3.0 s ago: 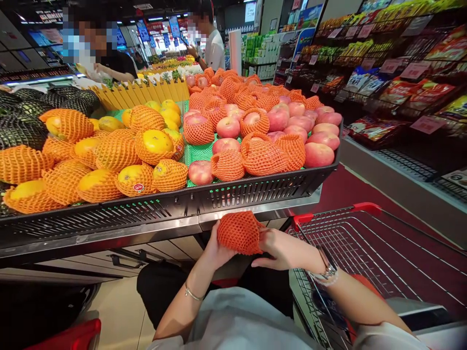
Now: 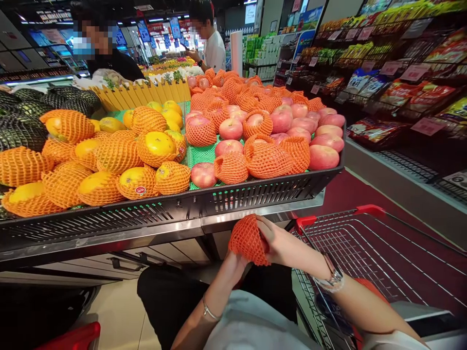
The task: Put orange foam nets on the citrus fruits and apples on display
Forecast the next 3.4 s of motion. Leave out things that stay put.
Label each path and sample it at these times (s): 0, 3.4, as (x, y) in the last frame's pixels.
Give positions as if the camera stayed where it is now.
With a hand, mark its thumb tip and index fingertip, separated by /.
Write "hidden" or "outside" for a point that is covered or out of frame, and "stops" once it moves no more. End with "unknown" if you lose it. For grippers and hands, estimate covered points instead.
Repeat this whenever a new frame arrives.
apple in orange foam net: (249, 240) (199, 148)
empty orange foam net: (367, 288) (386, 263)
left hand: (240, 241)/(246, 236) (197, 238)/(205, 234)
right hand: (267, 251)/(246, 226) (408, 211)/(409, 230)

